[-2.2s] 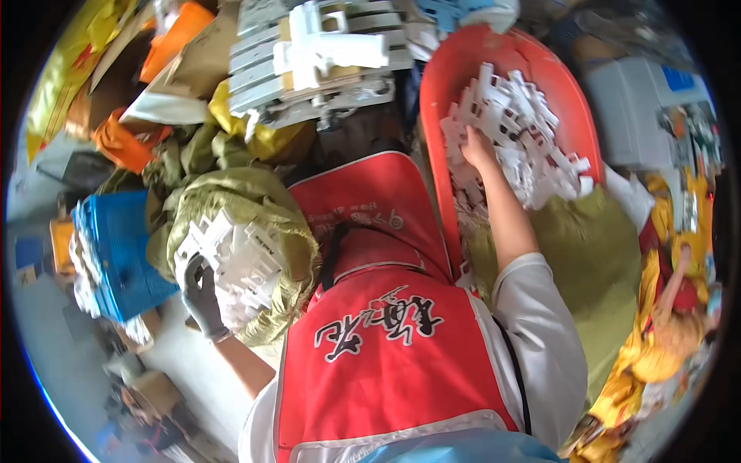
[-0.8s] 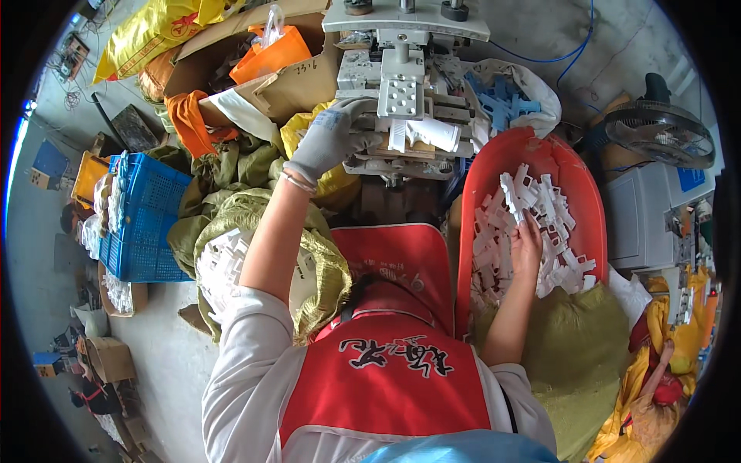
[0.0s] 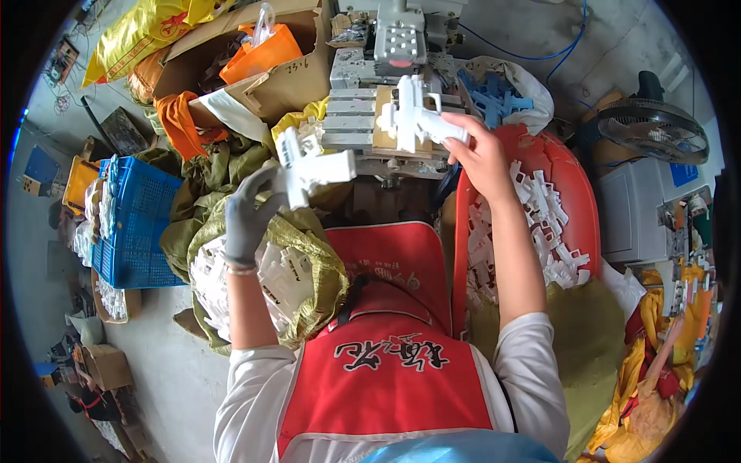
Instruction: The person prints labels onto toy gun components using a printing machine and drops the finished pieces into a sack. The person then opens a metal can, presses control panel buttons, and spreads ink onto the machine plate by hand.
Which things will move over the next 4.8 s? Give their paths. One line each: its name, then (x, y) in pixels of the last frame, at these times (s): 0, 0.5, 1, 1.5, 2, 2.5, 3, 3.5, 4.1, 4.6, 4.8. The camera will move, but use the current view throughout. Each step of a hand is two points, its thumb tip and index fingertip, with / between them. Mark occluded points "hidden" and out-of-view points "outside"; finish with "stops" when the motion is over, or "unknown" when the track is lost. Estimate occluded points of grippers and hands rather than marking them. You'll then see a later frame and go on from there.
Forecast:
white toy gun shell: (308, 169) (249, 234) hidden hidden hidden hidden hidden hidden hidden hidden hidden
white toy gun shell: (419, 118) (412, 124) (412, 124) (412, 124) (412, 124) (412, 124) (401, 119) (274, 204) hidden hidden hidden
white toy gun shell: hidden hidden hidden hidden (494, 217) (498, 202) (500, 154) (403, 120) stops
open green woven sack: (266, 272) (266, 272) (266, 272) (266, 272) (266, 272) (266, 272) (266, 272) (266, 272) (265, 280) (244, 275) (238, 271)
left hand: (282, 196)/(273, 169) (232, 263)/(225, 244) (216, 295)/(206, 281) (238, 242)/(234, 232) (317, 161)/(317, 143) (376, 133)/(374, 100) (364, 126)/(361, 99) (259, 235)/(246, 210) (199, 318)/(194, 315) (149, 296)/(150, 292) (136, 291)/(136, 286)
right hand: (448, 139)/(447, 116) (505, 174)/(505, 164) (467, 240)/(466, 232) (497, 252)/(500, 241) (499, 237)/(504, 226) (507, 225)/(507, 212) (519, 186)/(515, 166) (433, 140)/(429, 119) (316, 230)/(316, 204) (323, 164)/(311, 169) (336, 168)/(327, 167)

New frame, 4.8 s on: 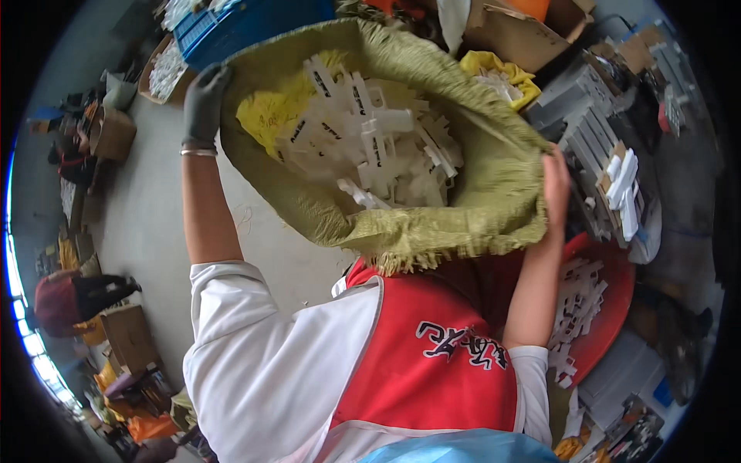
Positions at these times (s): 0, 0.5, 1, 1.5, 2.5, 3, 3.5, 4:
white toy gun shell: (623, 188) (623, 188) (623, 188) (623, 188) (545, 118) (428, 115) hidden hidden
white toy gun shell: hidden hidden hidden (546, 299) (628, 192) stops
open green woven sack: (382, 145) (390, 160) stops
left hand: (223, 73)/(225, 69) (207, 95)/(210, 89) (314, 76)/(316, 68) (559, 131)/(564, 122) (495, 109)/(497, 91) (383, 115)/(386, 98) (323, 134)/(322, 114) (415, 107)/(418, 92)
right hand: (546, 154)/(536, 142) (533, 261)/(533, 256) (554, 270)/(567, 282) (545, 306)/(552, 300) (621, 219)/(633, 203) (624, 264)/(625, 255) (549, 265)/(553, 259) (557, 301)/(562, 291)

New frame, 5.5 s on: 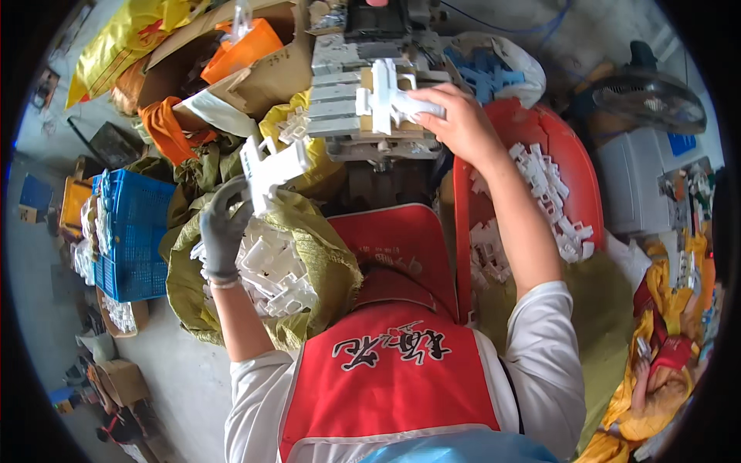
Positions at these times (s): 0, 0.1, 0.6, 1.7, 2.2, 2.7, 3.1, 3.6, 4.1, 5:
white toy gun shell: (271, 170) (257, 191) hidden hidden hidden hidden hidden hidden hidden hidden
white toy gun shell: (394, 101) (396, 99) (393, 106) (393, 106) (393, 106) (383, 93) (278, 165) hidden hidden hidden
white toy gun shell: hidden hidden hidden (508, 216) (520, 166) (504, 106) (387, 98) stops
left hand: (249, 200)/(241, 180) (232, 225)/(227, 209) (214, 285)/(206, 275) (245, 190)/(244, 177) (341, 117)/(339, 90) (344, 108)/(341, 85) (256, 196)/(245, 174) (202, 275)/(200, 266) (213, 254)/(212, 242) (216, 216)/(214, 206)
right hand: (422, 111)/(416, 90) (444, 115)/(437, 93) (519, 236)/(519, 231) (519, 239)/(516, 213) (527, 188)/(524, 180) (515, 138)/(506, 117) (422, 118)/(407, 90) (503, 210)/(504, 206) (491, 216)/(484, 201) (477, 233)/(488, 206)

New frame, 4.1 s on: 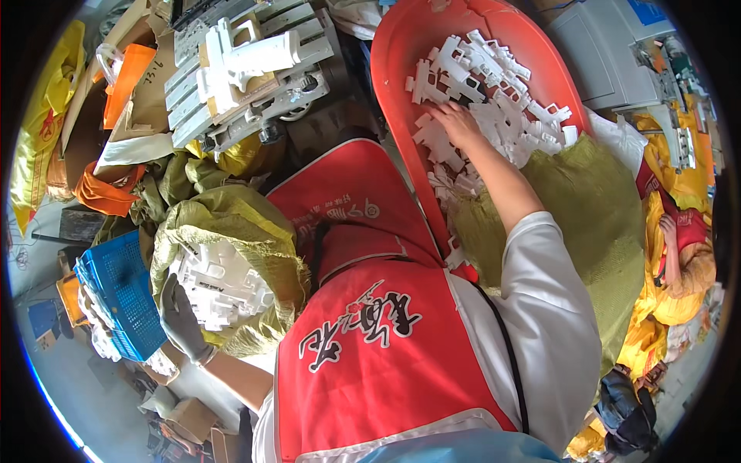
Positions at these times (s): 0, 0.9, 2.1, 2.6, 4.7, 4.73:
white toy gun shell: (241, 64) (241, 64) (217, 76) (180, 204) hidden hidden
white toy gun shell: hidden hidden (347, 13) (235, 61) (244, 72) (244, 72)
left hand: (178, 290)/(173, 278) (155, 263)/(151, 254) (192, 119)/(179, 97) (184, 241)/(169, 226) (170, 221)/(165, 208) (169, 210)/(166, 197)
right hand: (449, 125)/(435, 111) (441, 146)/(443, 114) (379, 46)/(369, 10) (280, 60)/(242, 44) (445, 137)/(443, 124) (443, 138)/(443, 126)

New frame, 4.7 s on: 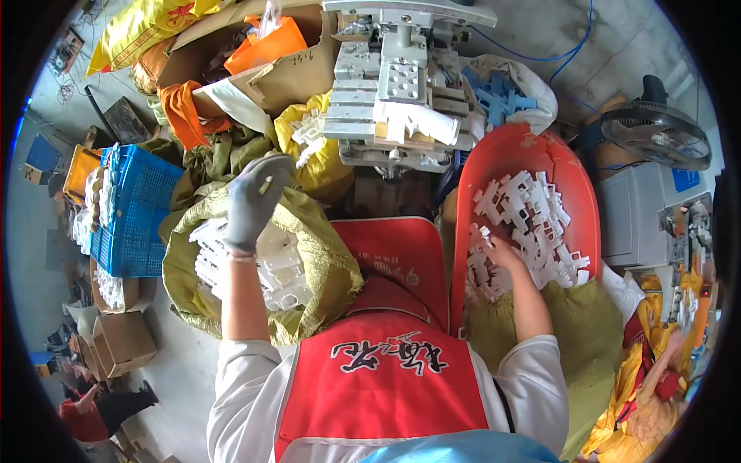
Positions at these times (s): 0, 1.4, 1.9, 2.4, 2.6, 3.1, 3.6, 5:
white toy gun shell: (411, 120) (242, 206) hidden hidden hidden hidden hidden hidden
white toy gun shell: (485, 236) (409, 116) (409, 116) (409, 116) (409, 116) (409, 116) (414, 110) hidden
white toy gun shell: hidden hidden hidden (509, 209) (531, 199) (535, 187) (536, 175) (413, 112)
left hand: (282, 172)/(286, 160) (220, 233)/(216, 219) (197, 271)/(189, 261) (206, 235)/(202, 224) (256, 188)/(254, 178) (346, 131)/(342, 108) (377, 115)/(378, 93) (201, 270)/(193, 261)
right hand: (483, 249)/(487, 240) (503, 153)/(502, 139) (476, 260)/(490, 248) (513, 212)/(506, 214) (545, 208)/(533, 205) (539, 208)/(535, 192) (544, 203)/(535, 184) unknown

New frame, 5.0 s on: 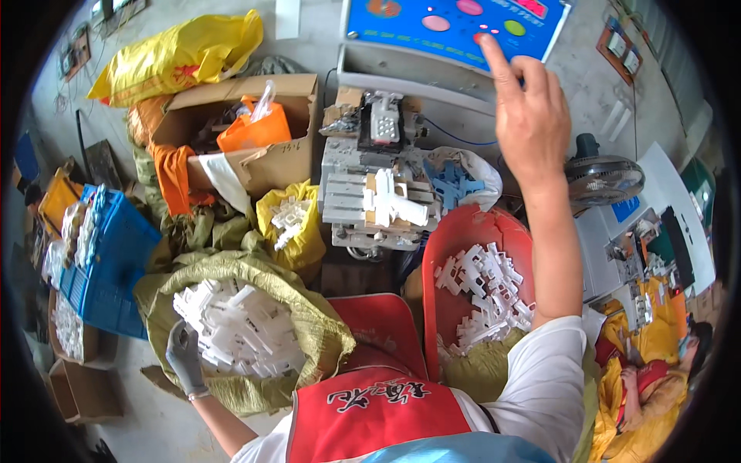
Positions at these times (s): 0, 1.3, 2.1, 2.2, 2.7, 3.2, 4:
open green woven sack: (245, 330) (226, 339) (259, 336) stops
left hand: (191, 333)/(182, 324) (133, 388)/(132, 380) (350, 331)/(359, 320) (356, 341)/(364, 329) (338, 369)/(335, 367) (362, 338)/(369, 335) (381, 338)/(388, 336)
right hand: (510, 84)/(483, 42) (252, 332)/(242, 306) (495, 370)/(503, 359) (480, 362)/(487, 350) (394, 371)/(394, 358) (415, 373)/(421, 369) outside

